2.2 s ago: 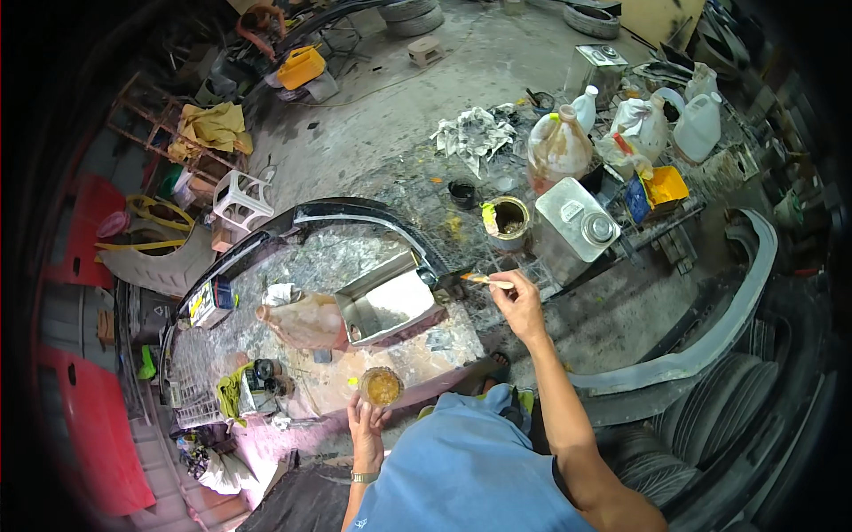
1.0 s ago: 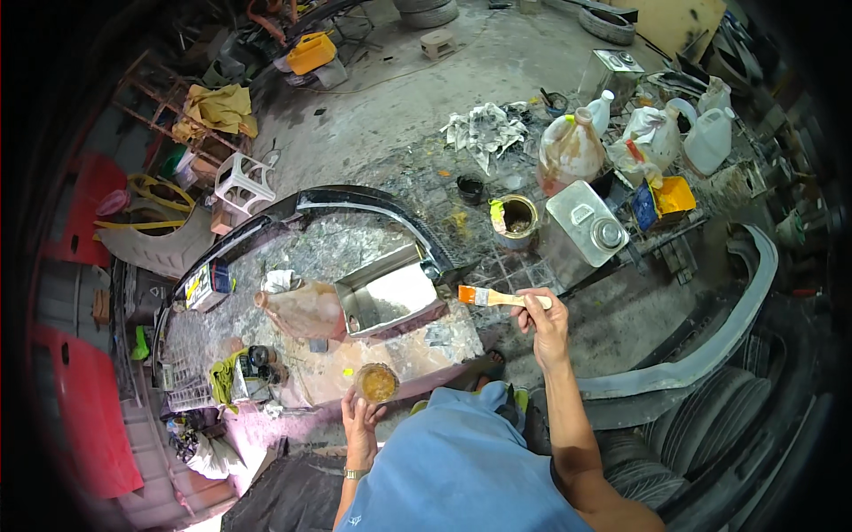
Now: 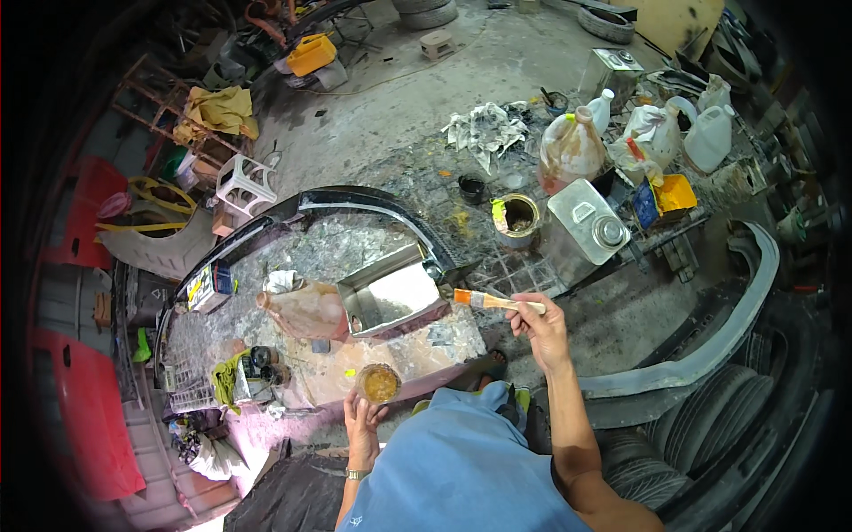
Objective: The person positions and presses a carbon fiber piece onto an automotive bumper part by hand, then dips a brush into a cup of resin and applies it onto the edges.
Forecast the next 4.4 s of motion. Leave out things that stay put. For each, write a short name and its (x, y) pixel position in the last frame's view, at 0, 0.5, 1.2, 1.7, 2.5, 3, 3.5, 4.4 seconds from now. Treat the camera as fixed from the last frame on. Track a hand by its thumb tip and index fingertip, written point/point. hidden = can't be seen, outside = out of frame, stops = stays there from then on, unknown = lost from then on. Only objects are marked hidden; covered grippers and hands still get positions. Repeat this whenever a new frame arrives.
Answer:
paintbrush with orange bristles: (495, 302) (486, 297) (472, 284) (473, 277) (470, 291) (471, 286) (478, 281) (471, 278)
left hand: (361, 398)/(355, 386) (362, 402)/(354, 390) (364, 405)/(357, 393) (360, 395)/(352, 381) (360, 394)/(351, 383) (369, 400)/(358, 392) (374, 399)/(363, 391) (379, 402)/(367, 392)
right hand: (526, 299)/(517, 295) (488, 302)/(488, 292) (473, 289)/(472, 278) (475, 279)/(475, 271) (473, 293)/(469, 282) (473, 287)/(471, 278) (478, 282)/(476, 273) (478, 281)/(470, 272)

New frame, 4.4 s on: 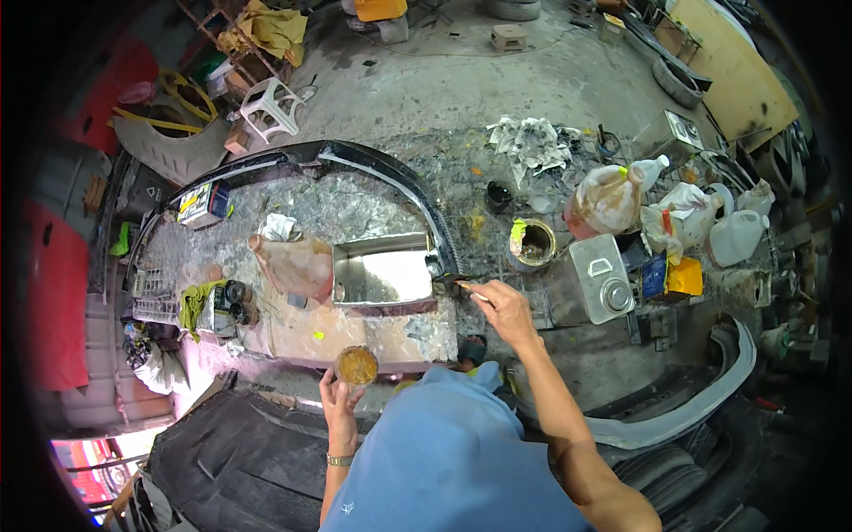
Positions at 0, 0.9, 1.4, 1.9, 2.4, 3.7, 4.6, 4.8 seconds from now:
paintbrush with orange bristles: (471, 290) (514, 302) (489, 319) (470, 299) (464, 290) (473, 316) (470, 301) (471, 298)
clear cup of amber resin: (355, 367) (371, 357) (377, 353) (378, 356) (379, 356) (381, 350) (376, 356) (374, 357)
left hand: (343, 380)/(332, 364) (357, 367)/(346, 353) (364, 363)/(353, 350) (366, 364)/(357, 354) (367, 362)/(357, 352) (372, 353)/(362, 347) (363, 357)/(355, 352) (362, 359)/(355, 353)
right hand: (477, 295)/(472, 284) (524, 304)/(525, 297) (488, 327)/(489, 314) (467, 321)/(468, 306) (460, 310)/(461, 294) (471, 332)/(473, 316) (467, 320)/(467, 295) (468, 317)/(469, 291)

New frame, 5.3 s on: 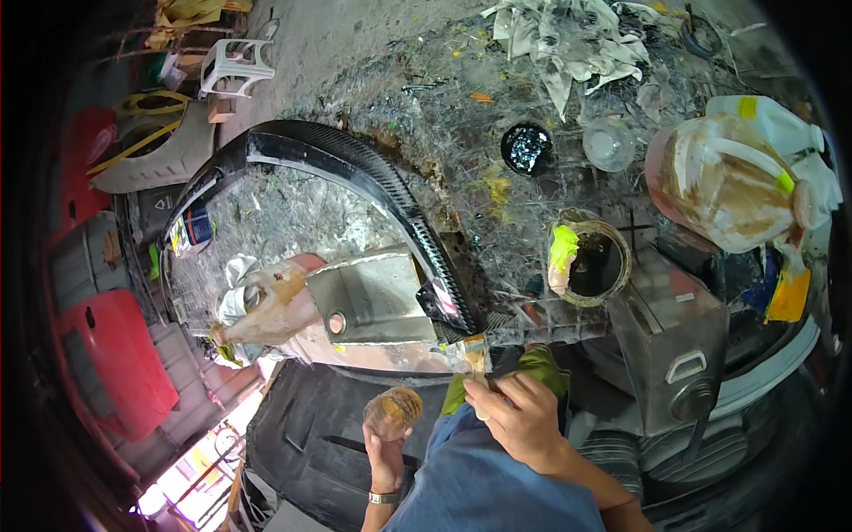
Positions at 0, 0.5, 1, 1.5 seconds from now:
right hand: (476, 399)/(472, 383) (474, 404)/(461, 380) (478, 407)/(466, 383) (483, 417)/(472, 400)

